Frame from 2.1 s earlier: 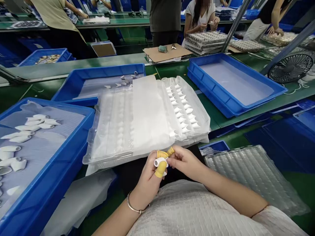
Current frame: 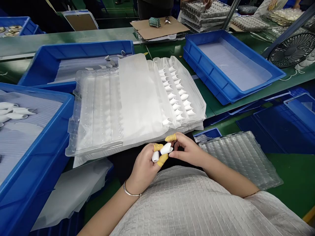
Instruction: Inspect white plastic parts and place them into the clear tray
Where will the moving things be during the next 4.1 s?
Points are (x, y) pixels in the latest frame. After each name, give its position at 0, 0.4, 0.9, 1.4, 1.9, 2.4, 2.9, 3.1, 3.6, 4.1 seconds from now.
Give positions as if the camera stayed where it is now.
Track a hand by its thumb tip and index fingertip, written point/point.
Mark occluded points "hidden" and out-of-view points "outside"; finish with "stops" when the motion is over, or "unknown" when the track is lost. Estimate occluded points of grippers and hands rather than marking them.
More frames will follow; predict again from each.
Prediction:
right hand: (168, 155)/(165, 143) (170, 137)/(170, 149) (169, 153)/(168, 148) (169, 148)/(171, 151) (170, 154)/(167, 145) (169, 156)/(165, 147) (170, 147)/(170, 152) (169, 154)/(168, 148) (167, 158)/(165, 151) (170, 151)/(170, 151)

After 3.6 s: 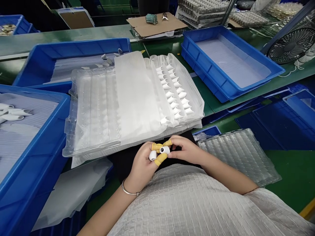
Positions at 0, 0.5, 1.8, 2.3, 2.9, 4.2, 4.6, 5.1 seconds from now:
white plastic part: (165, 151) (165, 149) (163, 109) (162, 114) stops
white plastic part: (153, 155) (154, 155) (153, 156) (155, 152) (165, 149) (163, 148) (165, 148) (167, 148)
white plastic part: hidden hidden hidden (154, 165) (155, 158) stops
left hand: (165, 152)/(162, 152) (163, 153)/(161, 146) (160, 158)/(159, 147) (152, 145)/(163, 147) (167, 155)/(166, 143) (164, 153)/(161, 148) (164, 153)/(161, 152) (165, 154)/(162, 154)
right hand: (165, 157)/(163, 150) (168, 150)/(168, 150) (168, 107)/(170, 113) (165, 122)/(170, 125) (167, 143)/(174, 150) (166, 152)/(165, 146) (163, 154)/(163, 146) (168, 139)/(169, 149)

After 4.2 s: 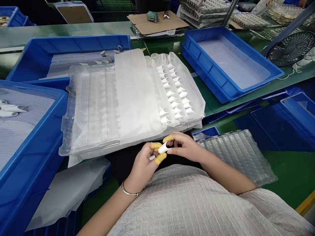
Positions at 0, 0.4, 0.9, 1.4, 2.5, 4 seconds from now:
white plastic part: (163, 148) (165, 148) (167, 149) (165, 148) (164, 149) (160, 107)
left hand: (164, 153)/(161, 148) (164, 153)/(161, 152) (165, 154)/(162, 154) (164, 152)/(160, 151) (163, 153)/(159, 152) (148, 149)/(155, 143)
right hand: (166, 152)/(165, 146) (163, 155)/(163, 146) (168, 139)/(169, 149) (169, 153)/(166, 144) (168, 155)/(167, 147) (166, 107)/(165, 109)

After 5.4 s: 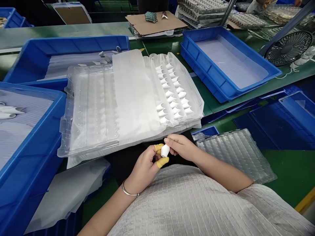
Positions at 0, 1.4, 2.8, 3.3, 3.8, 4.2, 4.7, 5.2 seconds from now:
right hand: (164, 140)/(171, 149) (165, 145)/(167, 148) (167, 150)/(167, 148) (167, 144)/(169, 149) (167, 146)/(168, 148) (167, 152)/(165, 144) (167, 153)/(166, 147) (168, 150)/(165, 153)

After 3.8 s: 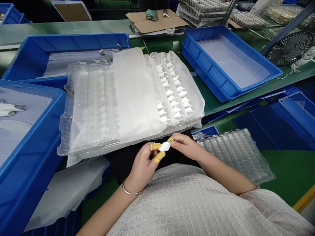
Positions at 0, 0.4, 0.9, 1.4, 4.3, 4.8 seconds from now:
white plastic part: (165, 147) (163, 147) (163, 148) (167, 153) (159, 101) (159, 101)
left hand: (162, 152)/(160, 149) (162, 152)/(159, 148) (163, 151)/(161, 149) (166, 156)/(163, 158) outside outside
right hand: (168, 145)/(168, 147) (167, 151)/(165, 143) (167, 153)/(167, 146) (168, 149)/(166, 152) unknown

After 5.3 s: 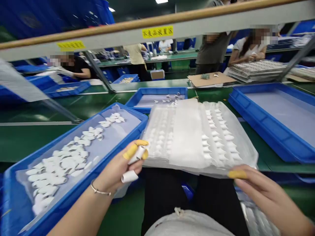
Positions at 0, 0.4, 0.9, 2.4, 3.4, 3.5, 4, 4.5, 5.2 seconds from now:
white plastic part: (138, 154) (200, 190) (199, 184) (206, 182) stops
white plastic part: (129, 176) (189, 210) (193, 205) (196, 187) (193, 186) (193, 186) (195, 188) (194, 186) (193, 185)
left hand: (139, 143)/(147, 144) (204, 181)/(205, 180) (198, 171)/(204, 179) (207, 191)/(205, 183) (204, 187)/(201, 181) (204, 187)/(201, 181) (205, 190)/(203, 186) (203, 188)/(202, 182) (202, 187)/(200, 181)
right hand: (236, 181)/(229, 176) (202, 196)/(207, 194) (208, 187)/(208, 192) (202, 185)/(212, 188) (210, 189)/(208, 178) (210, 191)/(208, 178) (211, 174)/(208, 186) (211, 184)/(207, 186) (210, 187)/(207, 184)

